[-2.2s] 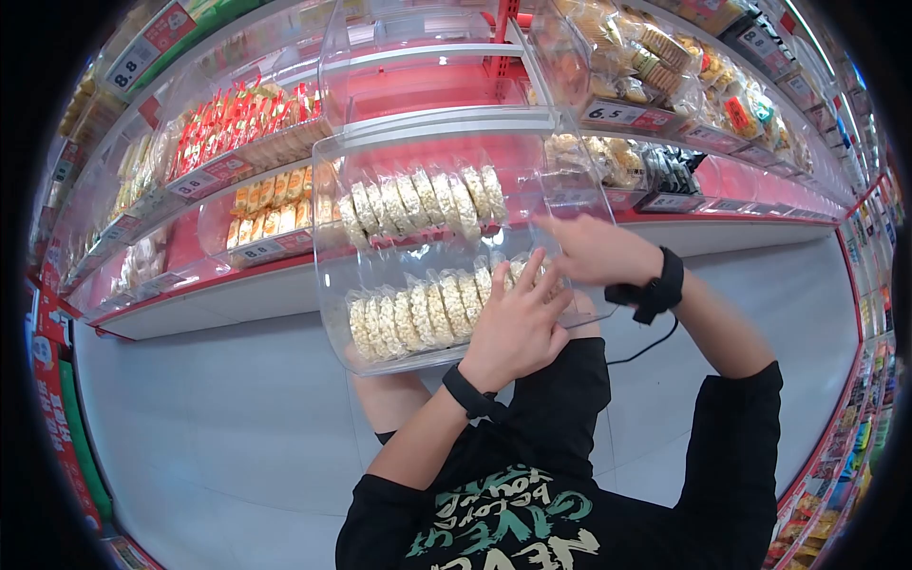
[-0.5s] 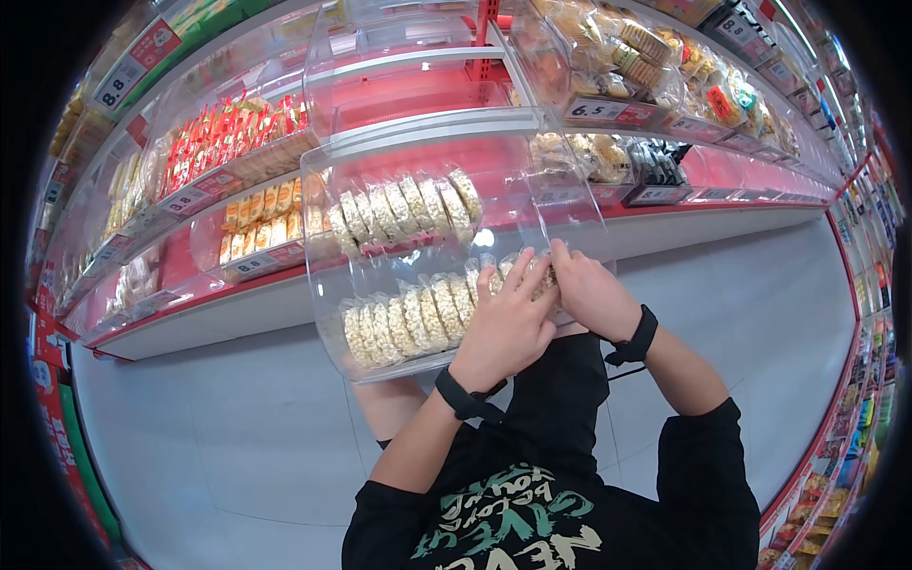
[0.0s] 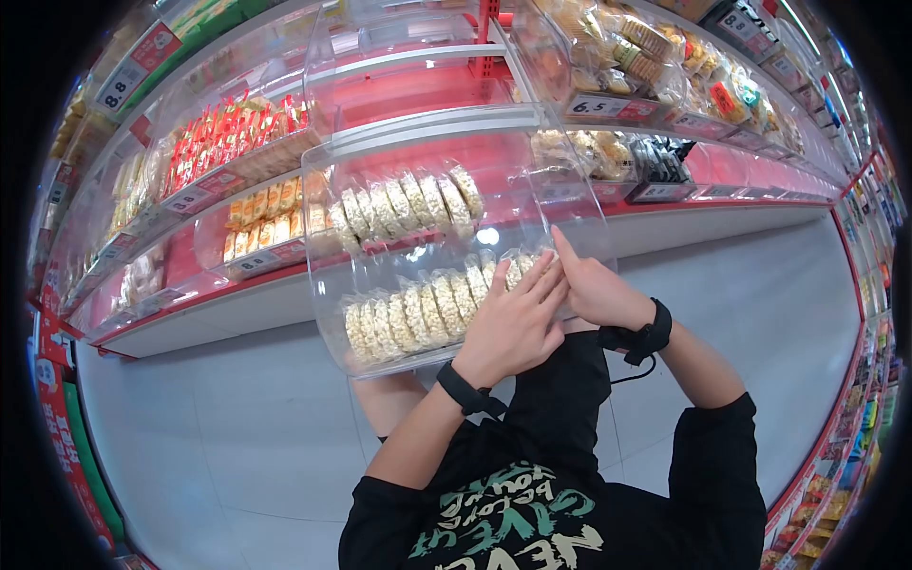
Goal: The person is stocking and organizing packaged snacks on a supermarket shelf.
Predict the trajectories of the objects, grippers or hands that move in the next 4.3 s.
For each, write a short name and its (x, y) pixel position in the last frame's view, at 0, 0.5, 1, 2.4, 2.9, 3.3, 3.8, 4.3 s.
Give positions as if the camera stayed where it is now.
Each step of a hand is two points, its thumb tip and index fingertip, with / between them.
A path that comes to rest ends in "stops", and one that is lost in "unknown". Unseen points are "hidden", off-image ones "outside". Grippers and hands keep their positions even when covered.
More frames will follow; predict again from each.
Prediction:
wrapped round puffed rice cake: (466, 191) (471, 203) (550, 170) (564, 268) hidden hidden hidden hidden
wrapped round puffed rice cake: (453, 202) (453, 202) (453, 202) (453, 202) (424, 198) (452, 189) (408, 195) (360, 229)
left hand: (557, 322)/(565, 280) (561, 323)/(570, 279) (561, 323)/(566, 279) (554, 321)/(558, 284) (537, 347)/(549, 306) (382, 313)/(383, 270) (341, 278)/(343, 258) (326, 274)/(313, 217)
right hand: (562, 286)/(558, 230) (460, 184)/(463, 166) (549, 177)/(536, 129) (567, 276)/(576, 260) (439, 222)/(415, 155) (464, 213)/(447, 153) (405, 211)/(399, 164) (387, 236)/(352, 204)

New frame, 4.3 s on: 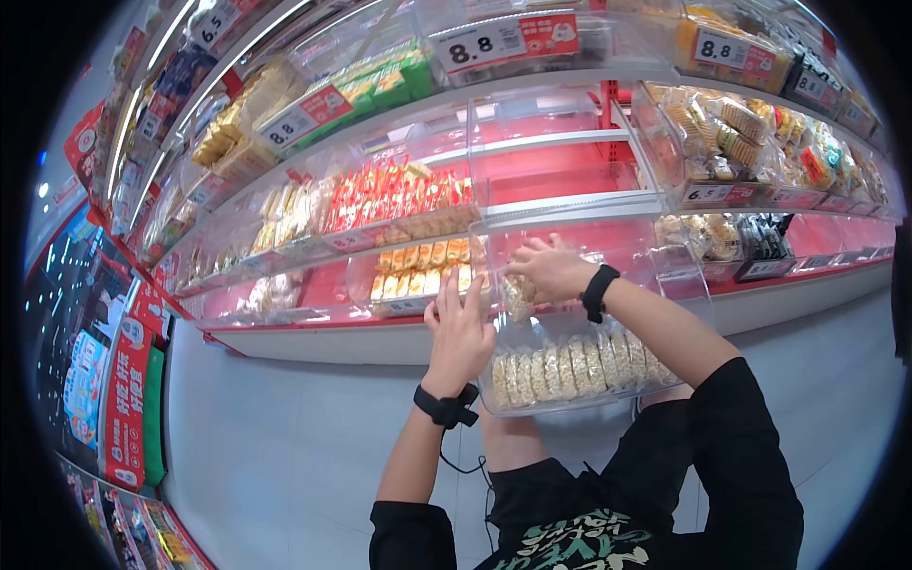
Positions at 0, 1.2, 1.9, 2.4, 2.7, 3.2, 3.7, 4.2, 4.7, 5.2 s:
wrapped round puffed rice cake: (516, 295) (502, 305) (512, 322) (515, 328) (519, 327) (513, 325) (516, 325) (516, 326) (526, 320) (525, 323)
wrapped round puffed rice cake: hidden hidden hidden hidden hidden (542, 285) (553, 313) (530, 319) (524, 325) (532, 327)
left hand: (482, 327)/(477, 279) (492, 336)/(504, 329) (491, 338)/(502, 331) (493, 334)/(509, 322) (491, 340)/(511, 323) (490, 339)/(509, 324) (489, 339)/(509, 325) (491, 340)/(509, 324) (505, 343)/(525, 323) (516, 349)/(531, 326)
right hand: (533, 303)/(506, 272) (516, 313)/(491, 273) (530, 334)/(496, 292) (516, 304)/(510, 293) (528, 317)/(507, 281) (556, 304)/(522, 268) (561, 301)/(537, 296) (535, 301)/(540, 301) (540, 317)/(540, 311) (555, 292)/(558, 272)

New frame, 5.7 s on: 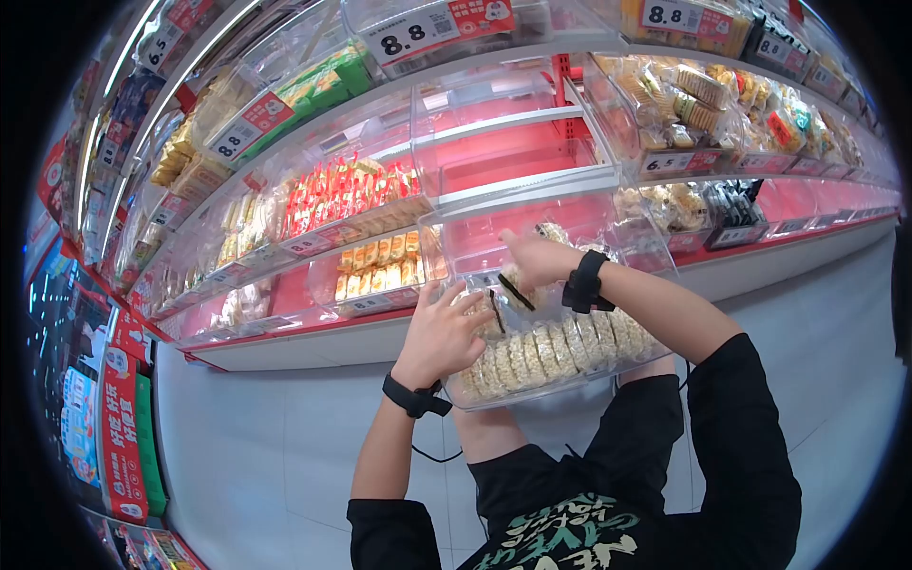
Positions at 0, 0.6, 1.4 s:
wrapped round puffed rice cake: (517, 286) (501, 267) (502, 300)
right hand: (520, 283)/(508, 255) (522, 261)/(504, 271) (518, 308)/(509, 290)

